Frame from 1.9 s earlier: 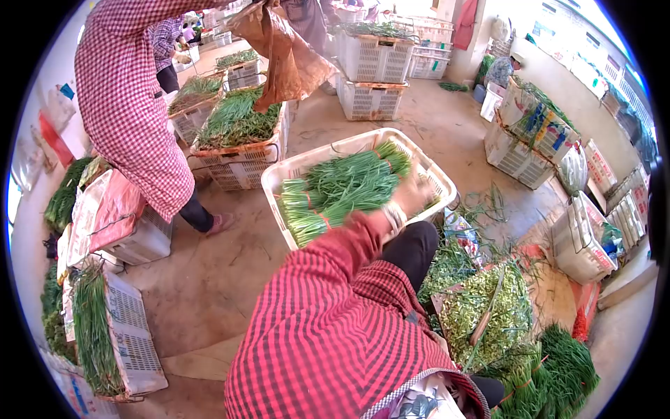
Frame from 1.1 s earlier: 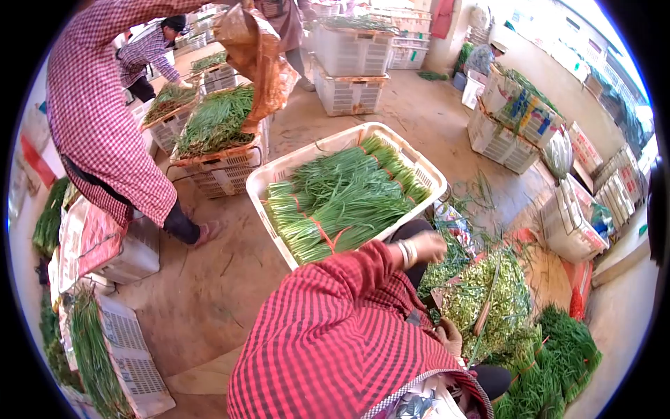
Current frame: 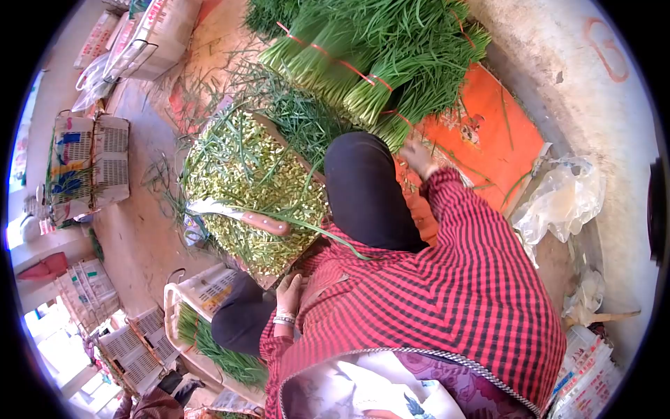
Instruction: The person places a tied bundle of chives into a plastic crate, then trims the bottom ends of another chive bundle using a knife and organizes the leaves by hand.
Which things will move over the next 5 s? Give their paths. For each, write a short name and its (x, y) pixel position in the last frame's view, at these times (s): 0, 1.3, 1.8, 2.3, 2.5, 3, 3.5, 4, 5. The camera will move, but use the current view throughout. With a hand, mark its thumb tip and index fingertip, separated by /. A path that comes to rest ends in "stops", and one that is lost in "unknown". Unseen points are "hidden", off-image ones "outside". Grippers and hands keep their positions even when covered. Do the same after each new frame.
chive bundle tied with red band: (421, 96) (421, 47) (178, 268) (217, 268) (208, 270) (202, 289) (213, 271) (217, 267) (221, 264)
wooden-handled knife: (239, 215) (239, 215) (239, 215) (239, 215) (239, 215) (263, 188) (231, 203) (206, 234) (209, 234)
left hand: (298, 276)/(301, 272) (299, 275)/(300, 267) (274, 283)/(273, 274) (245, 260)/(215, 233) (250, 263)/(208, 229) (232, 275)/(186, 261) (248, 238)/(199, 221) (242, 229)/(216, 220) (245, 227)/(221, 218)
right hand: (399, 152)/(404, 150) (400, 108)/(413, 79) (220, 252)/(179, 245) (274, 207)/(263, 195) (283, 230)/(271, 210) (271, 194)/(273, 189) (283, 212)/(283, 201) (273, 230)/(263, 215) (271, 221)/(274, 204)

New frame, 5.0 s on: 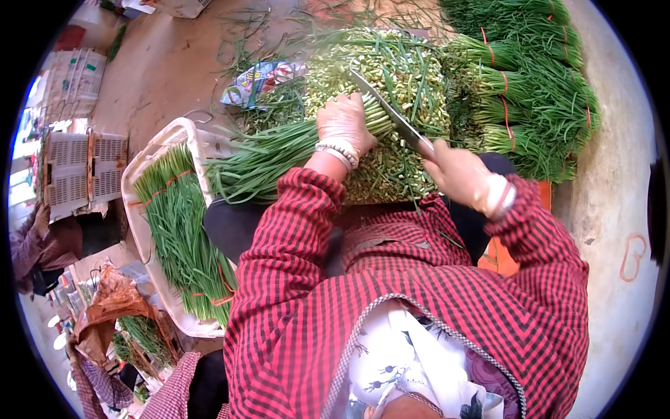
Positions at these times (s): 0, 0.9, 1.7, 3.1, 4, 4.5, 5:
chive bundle tied with red band: (298, 147) (318, 106) (288, 168) (325, 135) (338, 133) (345, 126) (351, 143)
wooden-handled knife: (396, 117) hidden (401, 177) stops
left hand: (369, 138)/(352, 108) (375, 189)/(414, 150) (261, 163)/(292, 144) (282, 140)/(306, 119) (315, 141)/(329, 123) (324, 139)/(338, 125) (335, 142)/(347, 124)
right hand: (426, 160)/(432, 149) (424, 101)/(393, 98) (366, 234)/(339, 194) (454, 46)/(455, 26) outside outside (207, 22)/(207, 3)

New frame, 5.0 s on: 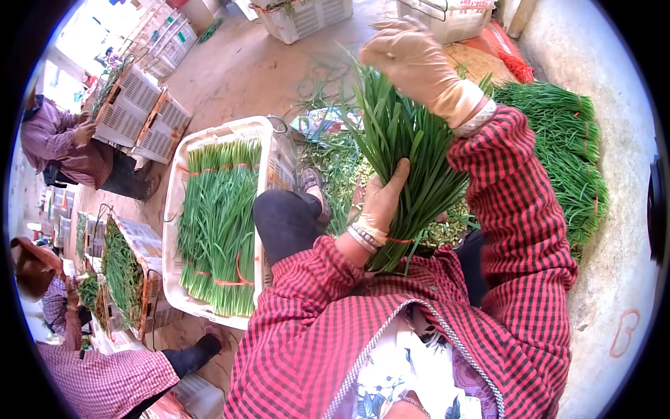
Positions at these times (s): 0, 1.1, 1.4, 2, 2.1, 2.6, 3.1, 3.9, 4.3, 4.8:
chive bundle tied with red band: (410, 168) (400, 172) (402, 170) (396, 162) (397, 161) (388, 167) (394, 164) (431, 166) (400, 166) (377, 172)
left hand: (402, 161)/(410, 155) (397, 162)/(398, 151) (397, 162)/(399, 152) (392, 163)/(393, 152) (390, 163)/(391, 152) (378, 158)/(383, 151) (383, 160)/(388, 152) (394, 168)/(388, 164) (389, 146)/(395, 146) (350, 142)/(367, 144)
right hand: (369, 54)/(367, 43) (368, 127)/(369, 113) (362, 135)/(371, 115) (422, 124)/(419, 117) (451, 102)/(449, 96) (438, 128)/(436, 121) (428, 113)/(430, 106) (417, 189)/(415, 170) (415, 164)/(413, 145) (483, 139)/(482, 137)

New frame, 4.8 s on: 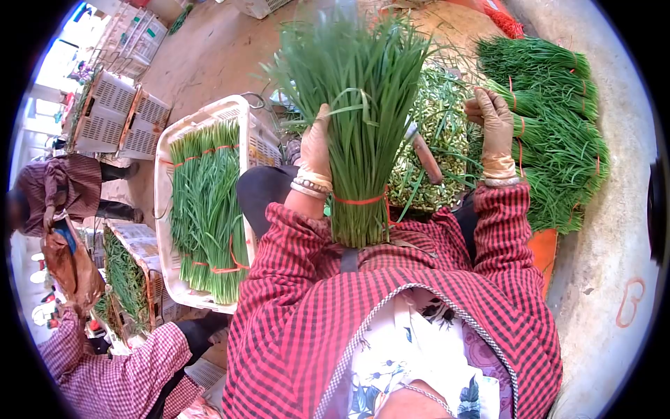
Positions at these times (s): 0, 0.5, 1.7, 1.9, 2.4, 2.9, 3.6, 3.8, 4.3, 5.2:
chive bundle tied with red band: (358, 136) (364, 128) (353, 117) (354, 136) (361, 139) (360, 141) (377, 112) (385, 139) (363, 124) (370, 121)
left hand: (324, 107)/(344, 108) (338, 125)/(352, 121) (343, 110)/(350, 104) (332, 114)/(340, 110) (347, 121)/(352, 116) (323, 122)/(336, 122) (327, 68)/(346, 63) (339, 115)/(354, 118) (342, 94)/(357, 93) (339, 102)/(342, 96)
right hand: (472, 92)/(472, 90) (437, 100)/(437, 95) (362, 141)/(369, 121) (377, 153)/(391, 132) (387, 135)/(388, 121) (432, 149)/(438, 136) (386, 160)/(387, 134) (410, 153)/(396, 140) (364, 150)/(373, 105) (447, 48)/(447, 38)

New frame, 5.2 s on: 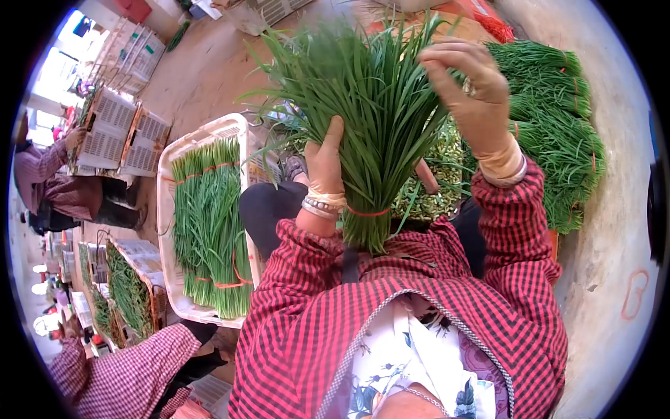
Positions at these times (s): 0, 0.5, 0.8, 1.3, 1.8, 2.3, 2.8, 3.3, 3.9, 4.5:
chive bundle tied with red band: (366, 136) (368, 135) (371, 137) (369, 143) (374, 147) (374, 147) (374, 148) (366, 142) (368, 144) (364, 116)
left hand: (335, 119)/(338, 113) (343, 121)/(342, 110) (348, 125)/(350, 112) (351, 129)/(352, 118) (357, 132)/(359, 123) (357, 134)/(360, 124) (362, 135)/(364, 126) (347, 134)/(348, 124) (357, 139)/(358, 131) (329, 75)/(342, 77)
right hand: (435, 62)/(435, 52) (397, 84)/(394, 73) (439, 43)/(441, 32) (399, 104)/(396, 98) (375, 76)/(354, 44) (399, 40)/(403, 18) (354, 110)/(355, 97) (430, 78)/(426, 74) (388, 69)/(387, 59) (394, 170)/(392, 141)

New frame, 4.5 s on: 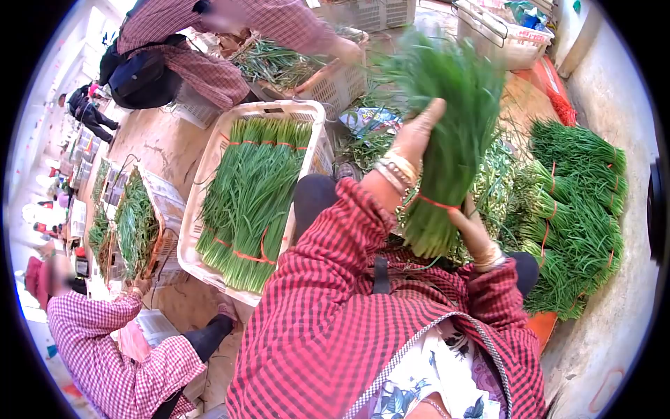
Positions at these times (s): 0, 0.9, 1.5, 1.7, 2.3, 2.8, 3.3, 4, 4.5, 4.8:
chive bundle tied with red band: (448, 152) (420, 161) (434, 185) (434, 182) (442, 171) (443, 178) (439, 185) (455, 190) (441, 177) (469, 163)
left hand: (438, 106)/(443, 111) (408, 134)/(423, 141) (417, 152)/(426, 152) (418, 149)/(425, 146) (432, 157)/(430, 148) (444, 172)/(443, 163) (433, 166)/(439, 167) (451, 181)/(453, 180) (432, 153)/(436, 155) (482, 150)/(475, 135)
right hand: (455, 207)/(458, 182) (433, 201)/(431, 176) (481, 171)/(488, 161) (496, 169)/(492, 161) (467, 149)/(469, 135) (534, 145)/(540, 130) (473, 177)/(475, 168) (492, 145)/(491, 139) (533, 182)/(538, 178) (441, 212)/(447, 187)

